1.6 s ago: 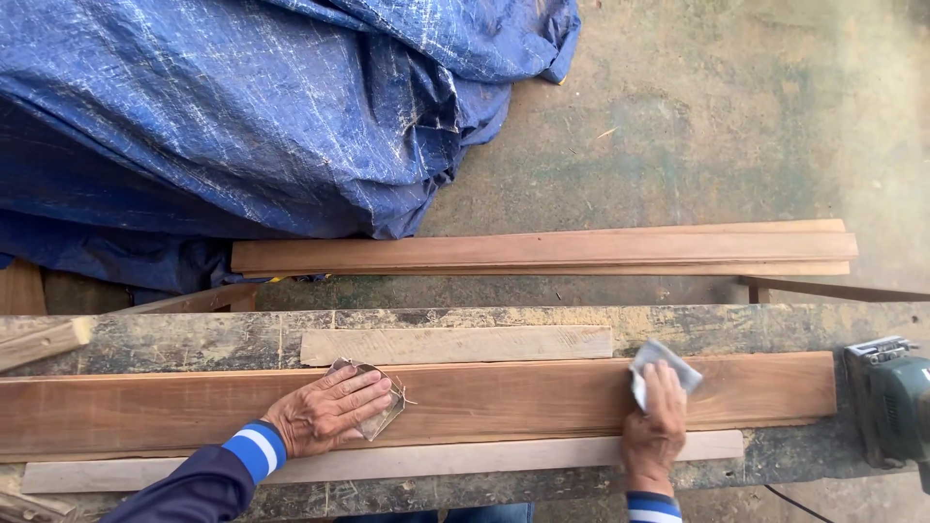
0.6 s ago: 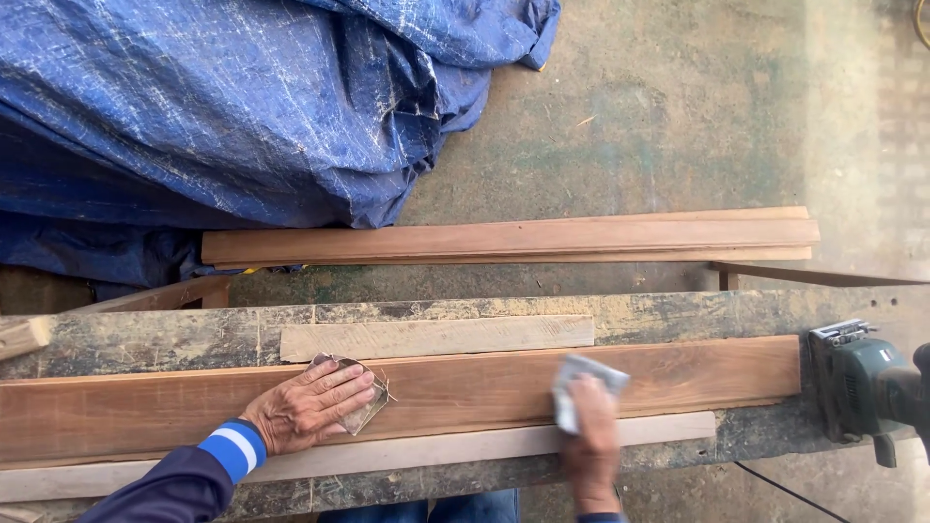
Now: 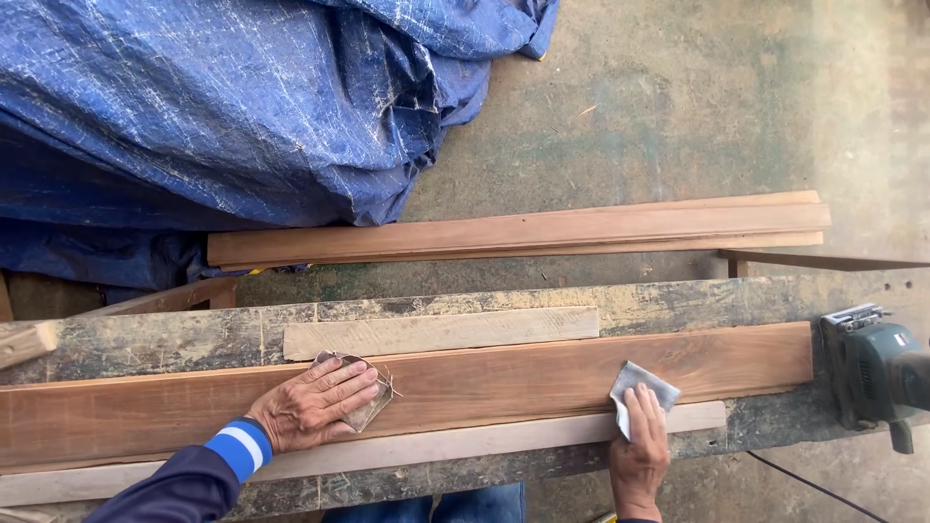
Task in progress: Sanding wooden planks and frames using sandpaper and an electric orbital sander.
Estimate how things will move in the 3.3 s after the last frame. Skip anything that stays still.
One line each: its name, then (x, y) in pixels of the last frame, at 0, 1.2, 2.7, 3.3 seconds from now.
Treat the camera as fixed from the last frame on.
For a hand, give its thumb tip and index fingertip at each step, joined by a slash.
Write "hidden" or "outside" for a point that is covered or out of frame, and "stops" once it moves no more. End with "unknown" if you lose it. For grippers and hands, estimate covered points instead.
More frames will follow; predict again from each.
folded grey sandpaper: (642, 395) (733, 374) (775, 383) (768, 392)
frayed brown sanding pad: (357, 391) (604, 402) (517, 385) (504, 394)
left hand: (354, 431)/(375, 384) (614, 436)/(617, 396) (559, 406)/(548, 369) (541, 414)/(533, 375)
right hand: (608, 413)/(612, 390) (716, 393)/(723, 365) (751, 404)/(766, 374) (742, 410)/(758, 383)

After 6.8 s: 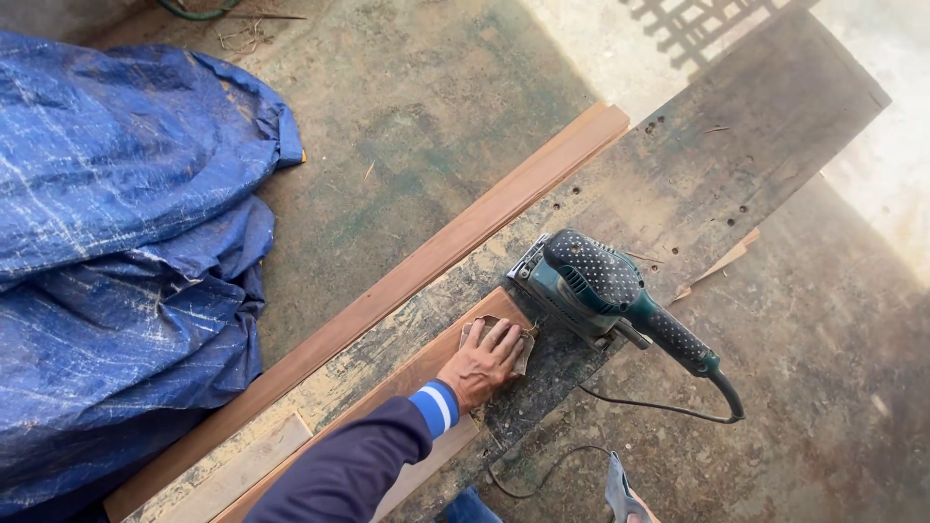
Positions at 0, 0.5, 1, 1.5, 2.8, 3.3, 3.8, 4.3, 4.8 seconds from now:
folded grey sandpaper: hidden (601, 475) (620, 446) (566, 334) (317, 480) outside outside outside (389, 435)
frayed brown sanding pad: (500, 343) (487, 366) (422, 385) (438, 438) outside outside outside outside outside
left hand: (499, 370)/(520, 338) (494, 392)/(513, 356) (445, 410)/(435, 368) (465, 467)/(437, 427) outside outside outside outside outside

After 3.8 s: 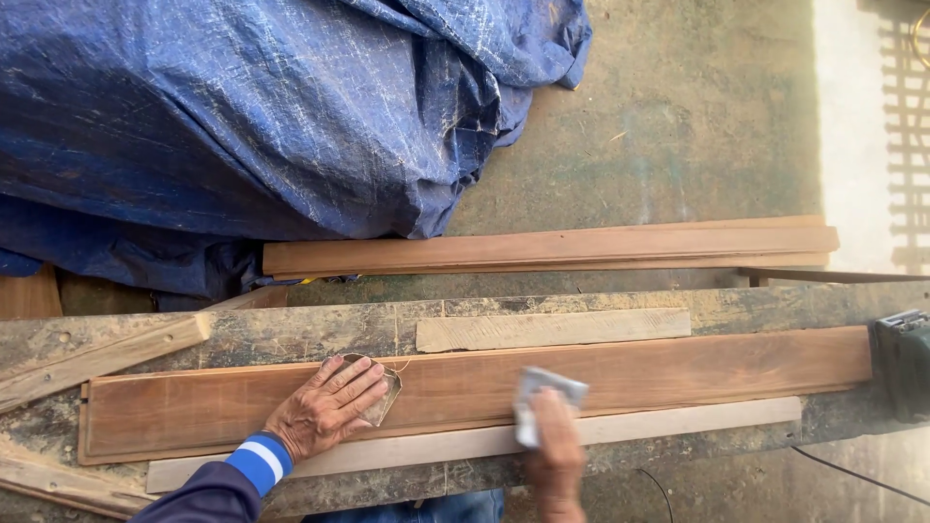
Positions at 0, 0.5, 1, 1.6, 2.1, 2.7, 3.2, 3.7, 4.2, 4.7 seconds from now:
folded grey sandpaper: (548, 401) (528, 395) (713, 374) (717, 378) (548, 388) (524, 385) (588, 362) (629, 385) (807, 374) (797, 393)
frayed brown sanding pad: (365, 388) (367, 387) (552, 394) (595, 400) (461, 399) (460, 400) (466, 398) (464, 399) (641, 392) (530, 399)
left hand: (369, 424)/(386, 382) (372, 422)/(389, 382) (564, 424)/(573, 387) (604, 432)/(607, 395) (468, 433)/(483, 392) (467, 432)/(482, 392) (476, 432)/(486, 391) (474, 428)/(484, 389) (664, 424)/(661, 383) (559, 406)/(548, 386)
right hand: (532, 415)/(538, 397) (527, 409)/(516, 385) (702, 393)/(702, 367) (707, 401)/(707, 369) (551, 408)/(541, 378) (526, 404)/(513, 378) (584, 380)/(584, 352) (613, 404)/(623, 379) (791, 391)/(793, 370) (780, 410)/(792, 386)

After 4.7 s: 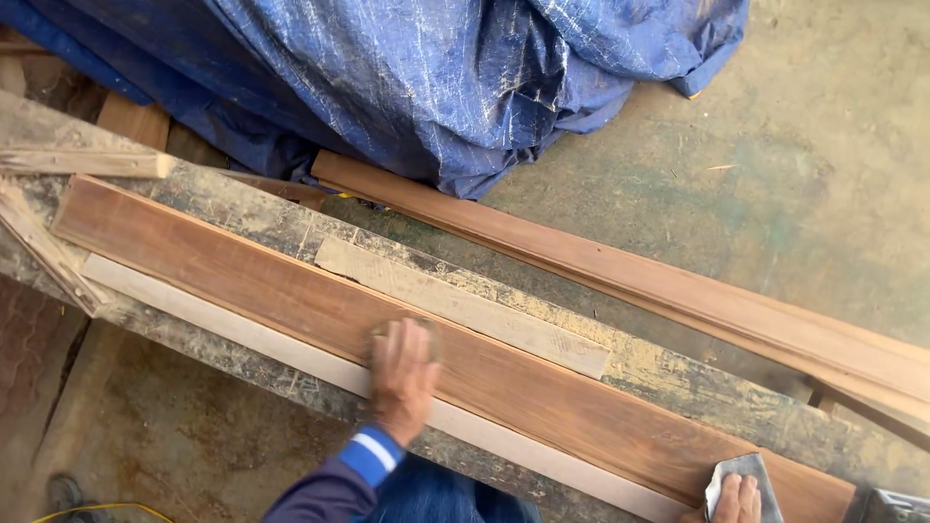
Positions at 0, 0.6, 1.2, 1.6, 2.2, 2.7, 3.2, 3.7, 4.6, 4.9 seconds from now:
folded grey sandpaper: (743, 487) (739, 478) (741, 474) (746, 466) (743, 474) (748, 471) (742, 473) (527, 379) (624, 408) (748, 471)
frayed brown sanding pad: (405, 346) (480, 364) (521, 379) (469, 374) (524, 394) (602, 442) (445, 392) (356, 325) (357, 325) (613, 413)
left hand: (435, 368)/(428, 341) (512, 388)/(510, 374) (551, 408)/(546, 368) (494, 410)/(506, 382) (537, 432)/(551, 396) (603, 486)/(610, 446) (437, 431)/(465, 401) (337, 357)/(372, 331) (352, 361)/(381, 332) (617, 454)/(641, 416)
right hand: (713, 497)/(738, 476) (704, 498)/(732, 466) (707, 505)/(731, 466) (716, 500)/(735, 460) (711, 487)/(737, 456) (716, 473)/(737, 460) (715, 485)/(722, 472) (507, 405)/(526, 366) (614, 431)/(618, 393) (728, 490)/(740, 458)

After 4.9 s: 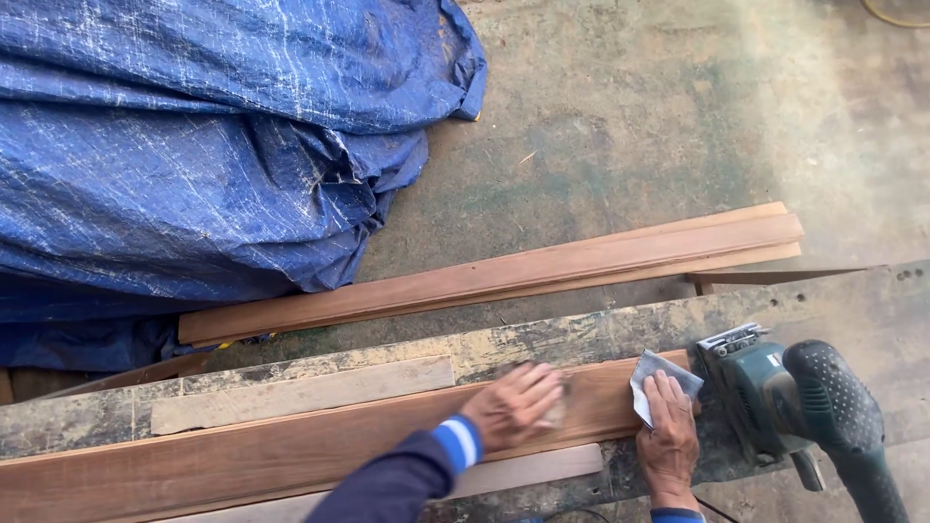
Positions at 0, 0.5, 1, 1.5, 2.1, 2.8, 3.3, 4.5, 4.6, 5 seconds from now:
folded grey sandpaper: (663, 384) (674, 378) (676, 375) (679, 374) (681, 374) hidden hidden (228, 409) (251, 403) (31, 445)
frayed brown sanding pad: (536, 395) (441, 403) (397, 432) (489, 434) (486, 433) (328, 431) (242, 439) outside outside outside
left hand: (556, 428)/(558, 385) (469, 423)/(462, 389) (419, 457)/(412, 417) (510, 464)/(509, 422) (515, 466)/(513, 424) (362, 447)/(344, 410) (272, 447)/(246, 414) outside outside outside

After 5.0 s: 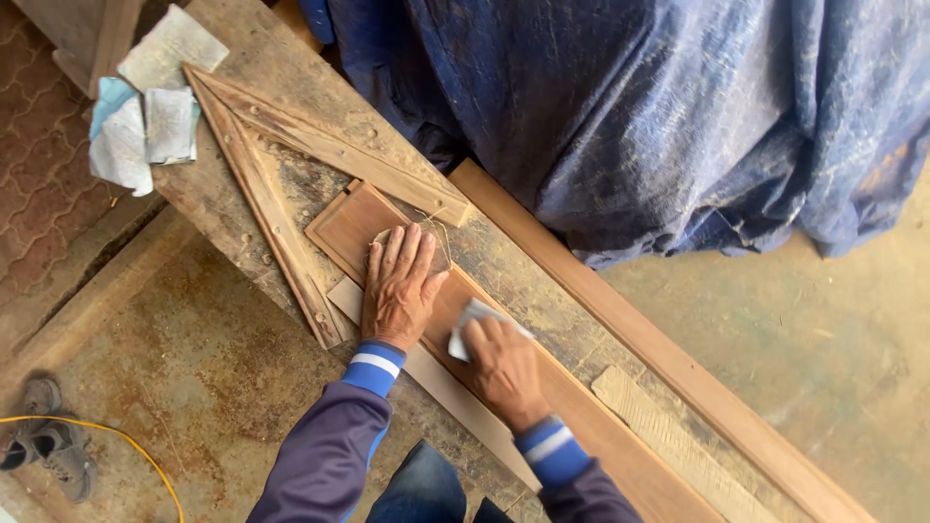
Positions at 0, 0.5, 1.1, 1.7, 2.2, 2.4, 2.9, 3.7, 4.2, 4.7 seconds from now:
folded grey sandpaper: (484, 328) (495, 331) (545, 410) (665, 474) (655, 443) (622, 455) (718, 522) (681, 508) (629, 498) (495, 376)
right hand: (483, 354)/(482, 333) (490, 356)/(491, 331) (537, 437)/(537, 408) (650, 480)/(655, 455) (661, 430)/(661, 423) (600, 453)/(608, 427) outside/(702, 498) (661, 516)/(679, 494) (606, 504)/(603, 471) (488, 401)/(493, 368)

